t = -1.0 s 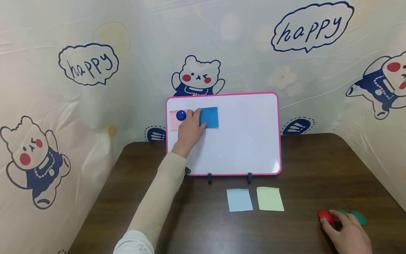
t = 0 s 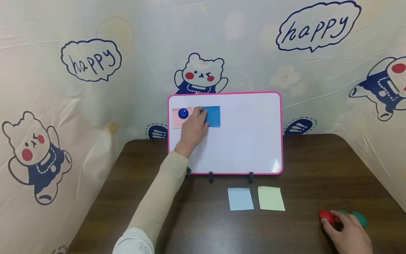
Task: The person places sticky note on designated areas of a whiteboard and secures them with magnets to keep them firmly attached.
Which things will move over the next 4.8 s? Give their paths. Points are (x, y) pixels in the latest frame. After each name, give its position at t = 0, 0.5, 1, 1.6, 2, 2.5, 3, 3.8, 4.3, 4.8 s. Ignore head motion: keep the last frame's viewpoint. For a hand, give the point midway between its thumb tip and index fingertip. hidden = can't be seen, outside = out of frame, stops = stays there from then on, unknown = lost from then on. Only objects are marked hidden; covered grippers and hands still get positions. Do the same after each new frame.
red round magnet: (326, 217) (325, 216) (321, 212) (308, 195) (295, 180) (277, 164) (263, 151) (234, 129) (219, 120) (214, 115)
right hand: (322, 217) (321, 217) (316, 211) (302, 196) (289, 181) (271, 166) (258, 154) (227, 131) (212, 121) (207, 115)

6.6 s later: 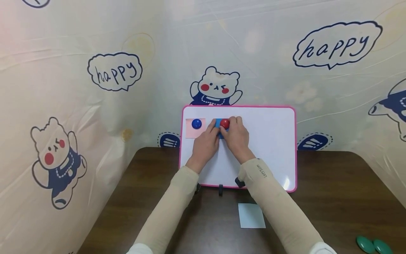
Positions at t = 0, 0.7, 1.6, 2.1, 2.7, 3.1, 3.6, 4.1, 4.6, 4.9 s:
left hand: (214, 132) (213, 135) (225, 173) (233, 201) (235, 208) (233, 207) (234, 202) (235, 199) (235, 197) (236, 195)
right hand: (219, 124) (221, 125) (268, 159) (319, 197) (360, 230) (363, 238) (361, 245) (359, 245) (355, 242) (355, 241)

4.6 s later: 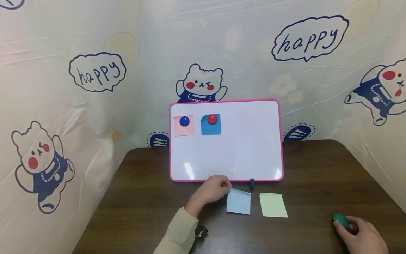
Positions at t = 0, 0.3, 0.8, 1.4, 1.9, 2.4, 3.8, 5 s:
light blue sticky note: (239, 202) (239, 199) (238, 196) (237, 193) (236, 188) (237, 176) (238, 150) (240, 129)
left hand: (224, 190) (225, 188) (225, 184) (223, 180) (223, 176) (222, 165) (223, 140) (222, 122)

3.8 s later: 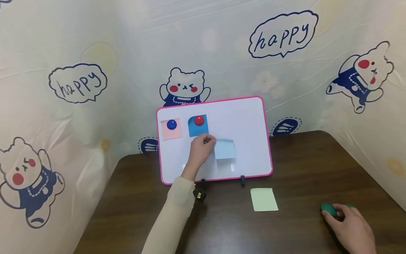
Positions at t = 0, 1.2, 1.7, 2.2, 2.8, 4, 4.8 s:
light blue sticky note: (225, 149) (225, 128) (224, 125) stops
green round magnet: (329, 210) (329, 210) (328, 210) (329, 211) (328, 210) (328, 210) (319, 205)
left hand: (209, 140) (208, 122) (207, 118) (206, 118) (206, 118) (211, 125) (211, 127)
right hand: (324, 208) (323, 208) (323, 208) (323, 208) (323, 208) (323, 209) (313, 204)

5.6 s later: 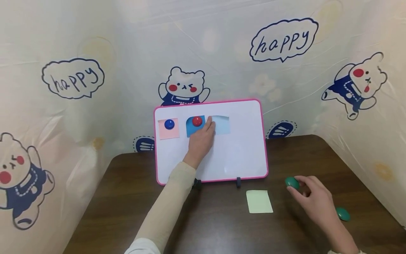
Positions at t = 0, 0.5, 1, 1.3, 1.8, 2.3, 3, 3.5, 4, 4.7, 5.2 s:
green round magnet: (292, 183) (282, 174) (273, 164) (267, 156) (250, 144) (237, 133) (223, 125) (222, 122) stops
left hand: (209, 128) (209, 128) (209, 128) (209, 128) (209, 128) (209, 128) (210, 128) (209, 128) (209, 130) (211, 131) (227, 156)
right hand: (286, 184) (276, 176) (268, 165) (262, 157) (245, 146) (231, 135) (217, 125) (215, 120) (215, 120) (222, 125) (243, 141)

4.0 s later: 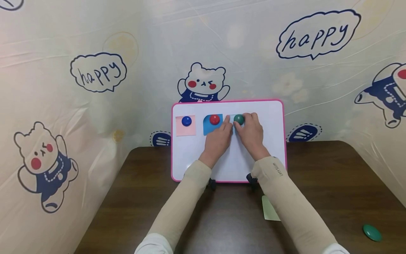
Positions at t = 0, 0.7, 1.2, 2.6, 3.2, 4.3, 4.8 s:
light green sticky note: (270, 210) (270, 210) (270, 210) (276, 212) (272, 210) (267, 200) (265, 197)
left hand: (227, 129) (229, 130) (244, 158) (258, 201) (253, 199) (249, 189) (248, 186)
right hand: (233, 119) (241, 125) (262, 143) (354, 207) (372, 219) (371, 234) (370, 233)

